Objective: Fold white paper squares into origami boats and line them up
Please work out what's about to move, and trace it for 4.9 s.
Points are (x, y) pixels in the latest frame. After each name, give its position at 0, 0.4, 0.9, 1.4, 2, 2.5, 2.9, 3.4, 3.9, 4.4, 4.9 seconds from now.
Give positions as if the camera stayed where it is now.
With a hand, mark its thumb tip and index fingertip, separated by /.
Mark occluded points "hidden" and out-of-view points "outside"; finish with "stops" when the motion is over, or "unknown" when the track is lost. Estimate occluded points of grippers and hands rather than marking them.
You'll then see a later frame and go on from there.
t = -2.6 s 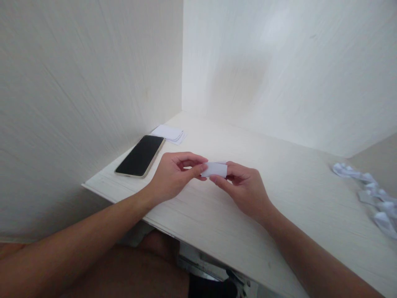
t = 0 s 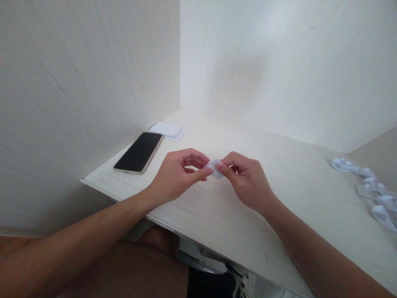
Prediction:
folded white paper: (215, 169) (213, 174) (208, 182) (210, 179) (212, 175) (213, 174) (214, 171) (214, 171) (211, 177) (210, 171) (211, 171)
left hand: (215, 173)/(209, 163) (210, 171)/(206, 160) (211, 175)/(209, 161) (212, 170)/(208, 161) (212, 171)/(209, 159) (211, 177)/(215, 156) (210, 179)/(213, 157) (210, 180)/(213, 153) (209, 176)/(217, 162) (208, 169)/(214, 158) (206, 167)/(210, 158)
right hand: (215, 163)/(217, 172) (216, 170)/(212, 175) (211, 174)/(208, 181) (213, 169)/(212, 180) (215, 165)/(215, 176) (214, 162)/(218, 175) (214, 162)/(217, 173) (214, 163)/(219, 176) (210, 169)/(218, 181) (214, 166)/(216, 176) (215, 165)/(218, 176)

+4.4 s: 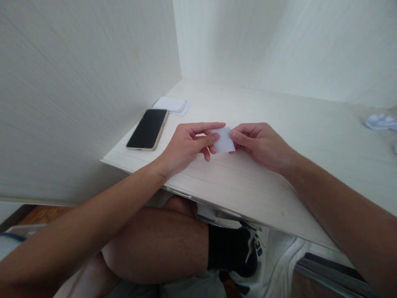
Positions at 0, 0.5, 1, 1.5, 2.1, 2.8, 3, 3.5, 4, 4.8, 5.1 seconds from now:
folded white paper: (223, 140) (224, 139) (217, 141) (215, 154) (209, 156) (212, 158) stops
left hand: (221, 137)/(226, 125) (219, 135)/(223, 124) (218, 137)/(210, 131) (212, 147)/(211, 134) (206, 145)/(205, 140) (205, 152)/(215, 151) (205, 156)/(215, 154) stops
right hand: (228, 133)/(229, 144) (229, 131)/(232, 143) (226, 131)/(229, 142) (221, 148)/(219, 150) (218, 154)/(213, 155) (219, 154)/(217, 157) (218, 154)/(218, 158) (218, 152)/(213, 155) stops

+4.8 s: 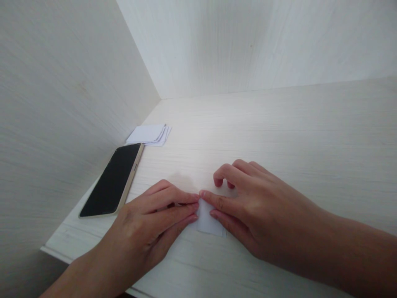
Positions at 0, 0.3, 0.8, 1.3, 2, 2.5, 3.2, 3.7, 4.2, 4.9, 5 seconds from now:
folded white paper: (204, 215) (204, 216) (204, 216) (200, 217) (215, 221) (211, 223) (209, 224) (208, 225) (206, 220) (211, 229) (215, 235)
left hand: (191, 212)/(204, 212) (191, 213)/(204, 212) (193, 215)/(206, 214) (158, 262)/(178, 234) (219, 280)/(213, 229) (224, 278)/(215, 225) (206, 272)/(212, 228) (209, 274)/(213, 229) (207, 268)/(214, 233) (218, 270)/(219, 241) (223, 275)/(219, 245)
right hand: (213, 203)/(206, 202) (212, 204)/(206, 203) (213, 203)/(206, 201) (213, 207)/(206, 204) (214, 198)/(212, 185) (222, 209)/(211, 211) (232, 229)/(205, 236) (223, 228)/(200, 237) (218, 227)/(205, 236) (224, 244)/(208, 224) (225, 247)/(206, 221)

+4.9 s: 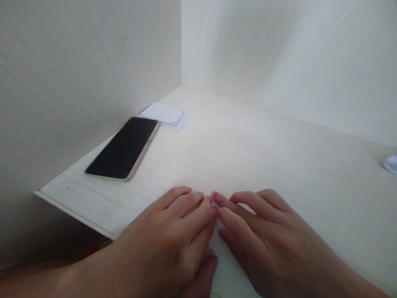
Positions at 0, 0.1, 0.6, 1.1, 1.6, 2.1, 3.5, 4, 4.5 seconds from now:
folded white paper: (215, 215) (217, 221) (223, 227) (222, 214) (253, 223) hidden hidden hidden hidden
left hand: (216, 247)/(217, 226) (220, 252)/(217, 229) (228, 252)/(221, 217) (222, 202)/(216, 199) (269, 216)/(249, 205) unknown
right hand: (228, 228)/(213, 210) (226, 231)/(211, 208) (241, 282)/(233, 226) (234, 272)/(233, 219) (289, 262)/(284, 215) unknown

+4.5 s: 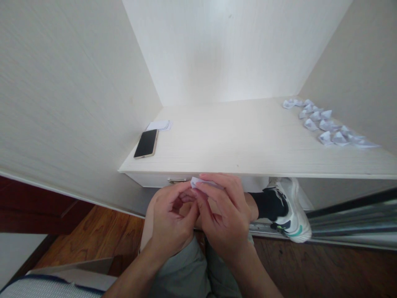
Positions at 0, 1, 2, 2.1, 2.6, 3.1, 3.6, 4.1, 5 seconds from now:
folded white paper: (197, 182) (199, 184) (198, 186) (198, 187) (199, 185) (202, 188) (201, 190) (198, 193) (194, 195)
left hand: (198, 197)/(198, 187) (202, 191)/(200, 189) (205, 191)/(205, 194) (205, 191)/(205, 194) (203, 190)/(203, 198) (204, 192)/(206, 191) (203, 189)/(206, 192) (192, 190)/(187, 197) (183, 191)/(174, 184)
right hand: (201, 189)/(195, 186) (207, 188)/(205, 187) (208, 192)/(197, 185) (207, 190)/(198, 186) (207, 196)/(199, 189) (203, 187)/(211, 177) (204, 189)/(209, 183) (203, 192)/(208, 188) (205, 191)/(210, 198)

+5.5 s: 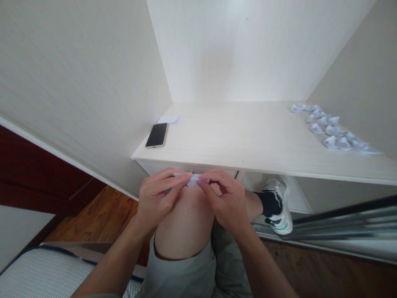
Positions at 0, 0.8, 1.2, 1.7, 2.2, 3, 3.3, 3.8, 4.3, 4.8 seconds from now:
folded white paper: (193, 180) (189, 185) (191, 184) (189, 185) (187, 183) (192, 179) (184, 172) (198, 183) (198, 180) (203, 180)
left hand: (185, 180)/(194, 176) (188, 186)/(192, 184) (190, 183)/(194, 185) (191, 183)/(194, 185) (194, 181)/(194, 186) (204, 180)/(199, 189) (191, 169)/(186, 180) (203, 185)/(202, 189) (196, 180)/(196, 181) (199, 181)/(205, 180)
right hand: (200, 180)/(197, 179) (196, 187)/(190, 182) (195, 184)/(189, 182) (196, 186)/(189, 184) (195, 185)/(195, 196) (199, 183)/(197, 197) (206, 186)/(205, 198) (205, 183)/(204, 184) (206, 180)/(207, 181) (209, 182)/(206, 183)

